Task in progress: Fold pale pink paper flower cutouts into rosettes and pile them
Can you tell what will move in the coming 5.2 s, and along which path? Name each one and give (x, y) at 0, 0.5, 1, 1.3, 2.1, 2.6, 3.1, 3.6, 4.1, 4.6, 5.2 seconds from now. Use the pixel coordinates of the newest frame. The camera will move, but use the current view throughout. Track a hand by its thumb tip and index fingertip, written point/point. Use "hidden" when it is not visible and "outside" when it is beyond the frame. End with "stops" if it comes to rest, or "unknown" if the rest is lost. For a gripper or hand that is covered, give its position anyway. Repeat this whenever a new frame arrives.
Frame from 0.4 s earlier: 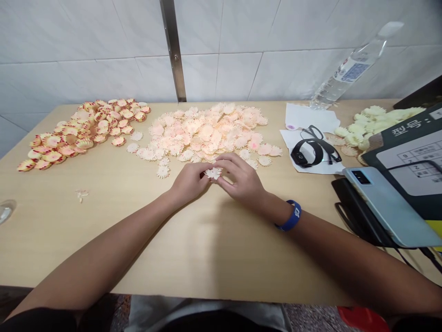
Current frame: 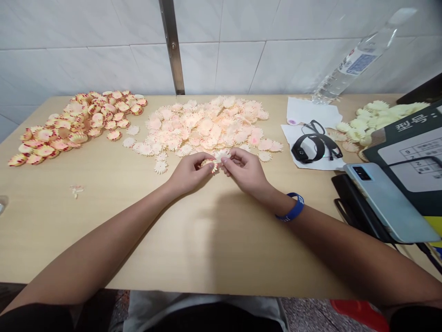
red-edged yellow paper flower: (209, 164) (206, 164) (208, 165) (208, 165) (216, 169) (221, 169) (222, 168) (219, 170) (216, 166) (215, 165) (212, 166)
pale pink paper flower cutout: (221, 157) (221, 162) (226, 163) (225, 164) (225, 162) (226, 164) (231, 167) (249, 151) (234, 155) (250, 141) hidden
left hand: (215, 165)/(217, 166) (212, 166)/(211, 170) (216, 168)/(216, 171) (214, 169)/(210, 174) (214, 172)/(220, 173) (217, 176)/(223, 166) (213, 178)/(224, 166) (215, 172)/(222, 171) (219, 166)/(220, 169) (220, 163)/(217, 166) (222, 164)/(217, 171)
right hand: (220, 158)/(226, 164) (212, 167)/(226, 171) (219, 168)/(230, 176) (218, 169)/(231, 176) (221, 163)/(232, 177) (226, 166)/(225, 174) (226, 164)/(230, 177) (240, 151)/(251, 161) (225, 157)/(224, 158) (237, 143)/(241, 150) (234, 157)/(226, 153)

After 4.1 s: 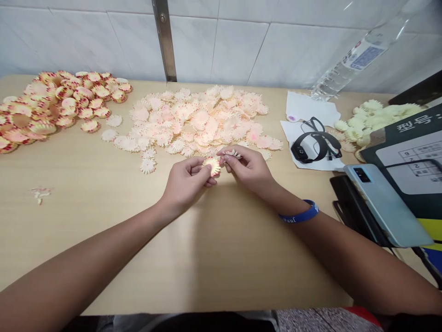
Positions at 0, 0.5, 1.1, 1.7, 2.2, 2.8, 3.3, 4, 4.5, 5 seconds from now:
red-edged yellow paper flower: (212, 166) (210, 165) (207, 166) (209, 170) (208, 171) (210, 174) (209, 166) (209, 175) (201, 169) (206, 169)
pale pink paper flower cutout: (233, 154) (251, 138) hidden hidden hidden hidden (218, 159) (222, 167) (220, 163) (224, 164)
left hand: (215, 167)/(216, 170) (217, 163)/(213, 165) (220, 164)/(213, 171) (218, 155)/(208, 175) (224, 167)/(208, 170) (224, 166)/(214, 175) (219, 167)/(210, 167) (220, 186)/(217, 179) (214, 173)/(210, 176) (220, 175)/(212, 177)
right hand: (223, 155)/(221, 156) (236, 139)/(240, 148) (233, 156)/(223, 151) (222, 168)/(217, 171) (217, 169)/(215, 170) (217, 167)/(215, 174) (219, 159)/(222, 164) (219, 165)/(224, 166) (207, 171)/(221, 175) (221, 164)/(232, 180)

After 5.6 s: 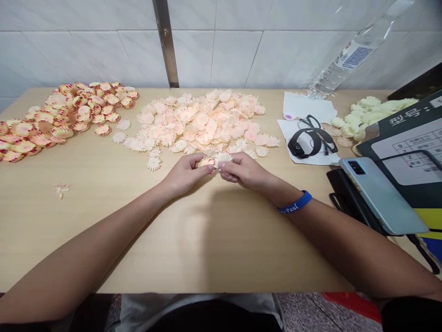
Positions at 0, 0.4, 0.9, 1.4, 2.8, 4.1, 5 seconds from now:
pale pink paper flower cutout: (223, 160) (226, 164) hidden hidden (232, 149) hidden hidden
left hand: (216, 167)/(209, 172) (212, 168)/(210, 172) (212, 174)/(214, 168) (214, 173)/(215, 168) (215, 156)/(207, 161) (216, 154)/(209, 171) (221, 155)/(214, 176)
right hand: (214, 163)/(231, 177) (214, 163)/(228, 176) (221, 163)/(223, 175) (221, 165)/(219, 175) (222, 148)/(225, 149) (224, 159)/(213, 160) (211, 169)/(213, 169)

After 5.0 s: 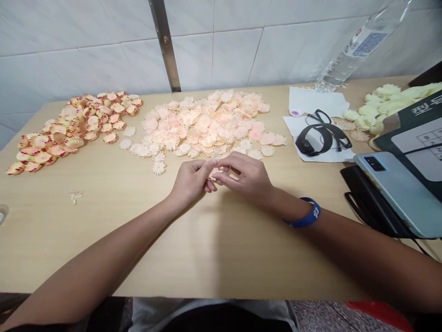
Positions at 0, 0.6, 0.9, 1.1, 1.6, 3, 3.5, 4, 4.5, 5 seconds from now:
red-edged yellow paper flower: (215, 173) (216, 166) (214, 167) (212, 169) (215, 173) (217, 182) (209, 167) (209, 162) (215, 165) (218, 165)
pale pink paper flower cutout: hidden (224, 162) (223, 170) (226, 167) (226, 164) (234, 182) (232, 160) hidden hidden hidden
left hand: (224, 158)/(219, 179) (222, 160)/(219, 170) (226, 171)/(222, 167) (227, 171)/(219, 171) (226, 179)/(220, 175) (221, 187)/(219, 195) (218, 168)/(203, 178) (211, 162)/(208, 175) (215, 170)/(218, 176) (214, 170)/(217, 184)
right hand: (215, 172)/(217, 172) (222, 160)/(224, 160) (222, 163)/(223, 168) (223, 163)/(225, 166) (224, 163)/(226, 160) (230, 186)/(242, 191) (224, 156)/(221, 156) (218, 162)/(214, 164) (222, 159)/(216, 162) (222, 164)/(226, 168)

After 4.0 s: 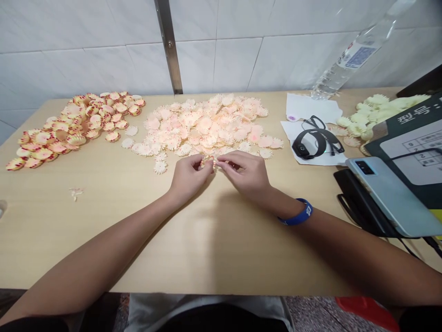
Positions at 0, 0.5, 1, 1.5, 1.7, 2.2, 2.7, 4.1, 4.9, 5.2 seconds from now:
red-edged yellow paper flower: (209, 162) (215, 165) (218, 165) (216, 164) (214, 163) (206, 162) (203, 165) (204, 169) (207, 169) (208, 172)
left hand: (212, 162)/(208, 175) (216, 170)/(218, 176) (214, 170)/(217, 183) (222, 158)/(216, 173) (223, 160)/(216, 166) (216, 163)/(216, 159) (225, 164)/(218, 166) (223, 168)/(217, 170) (213, 166)/(216, 169) (215, 166)/(217, 169)
right hand: (218, 162)/(215, 164) (222, 159)/(216, 162) (222, 164)/(226, 168) (231, 145)/(238, 150) (222, 152)/(228, 156) (219, 159)/(223, 163) (218, 162)/(223, 167) (223, 166)/(220, 172) (220, 161)/(222, 167) (218, 163)/(220, 169)

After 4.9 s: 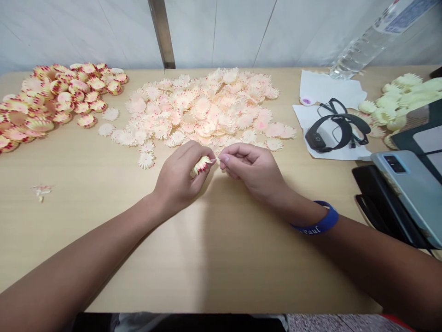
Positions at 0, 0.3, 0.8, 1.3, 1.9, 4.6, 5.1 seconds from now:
left hand: (210, 161)/(213, 164) (212, 162)/(214, 165) (217, 162)/(217, 163) (214, 163)/(215, 166) (215, 161)/(215, 166) (216, 168)/(215, 181) unknown
right hand: (219, 155)/(221, 163) (216, 158)/(218, 165) (220, 159)/(220, 164) (219, 160)/(220, 168) (221, 160)/(220, 162) (191, 224)/(179, 221) (24, 281)/(15, 309)

